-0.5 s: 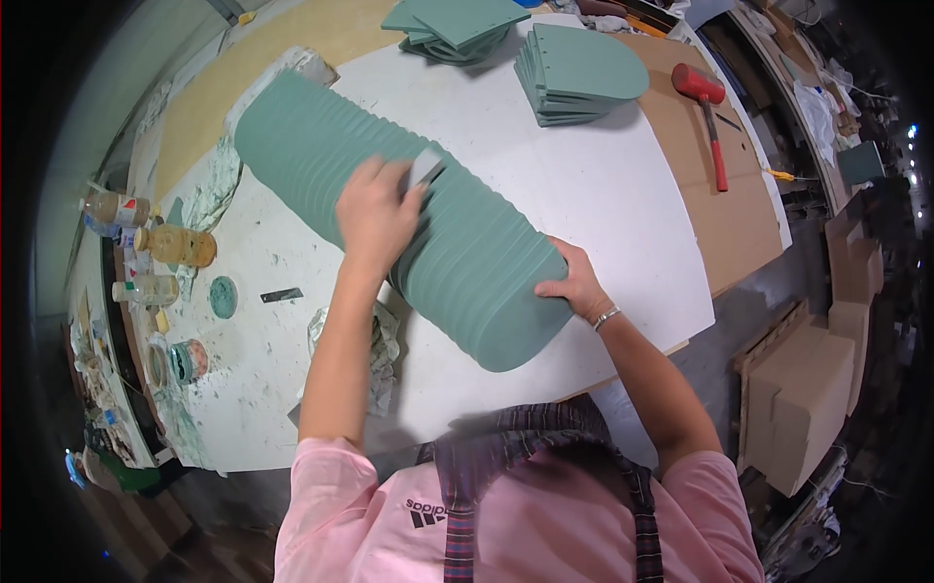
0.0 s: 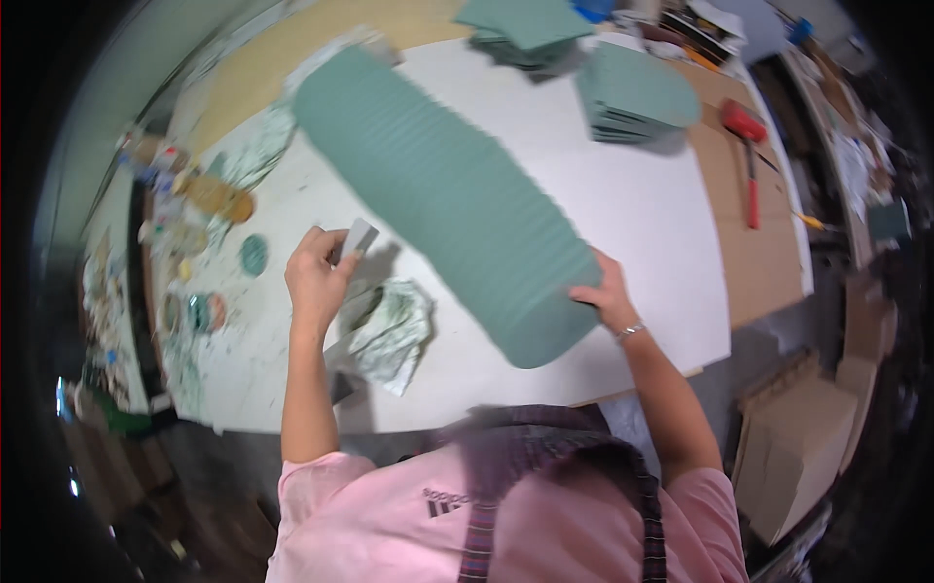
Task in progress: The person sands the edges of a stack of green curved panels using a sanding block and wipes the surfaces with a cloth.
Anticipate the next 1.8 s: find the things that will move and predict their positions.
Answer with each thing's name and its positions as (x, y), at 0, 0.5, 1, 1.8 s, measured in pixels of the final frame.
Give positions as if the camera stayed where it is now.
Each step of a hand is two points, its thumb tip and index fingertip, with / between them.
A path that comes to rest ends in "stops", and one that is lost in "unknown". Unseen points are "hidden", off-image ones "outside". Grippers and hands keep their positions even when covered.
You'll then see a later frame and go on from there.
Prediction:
grey sanding block: (358, 239) (313, 279) (270, 293) hidden
green-stained white cloth: (391, 334) (391, 334) (452, 189) (443, 215)
left hand: (350, 252)/(342, 235) (322, 293)/(305, 259) (433, 170)/(442, 132) (421, 195)/(429, 169)
right hand: (567, 290)/(564, 248) (567, 293)/(569, 249) (547, 291)/(555, 243) (547, 289)/(558, 243)

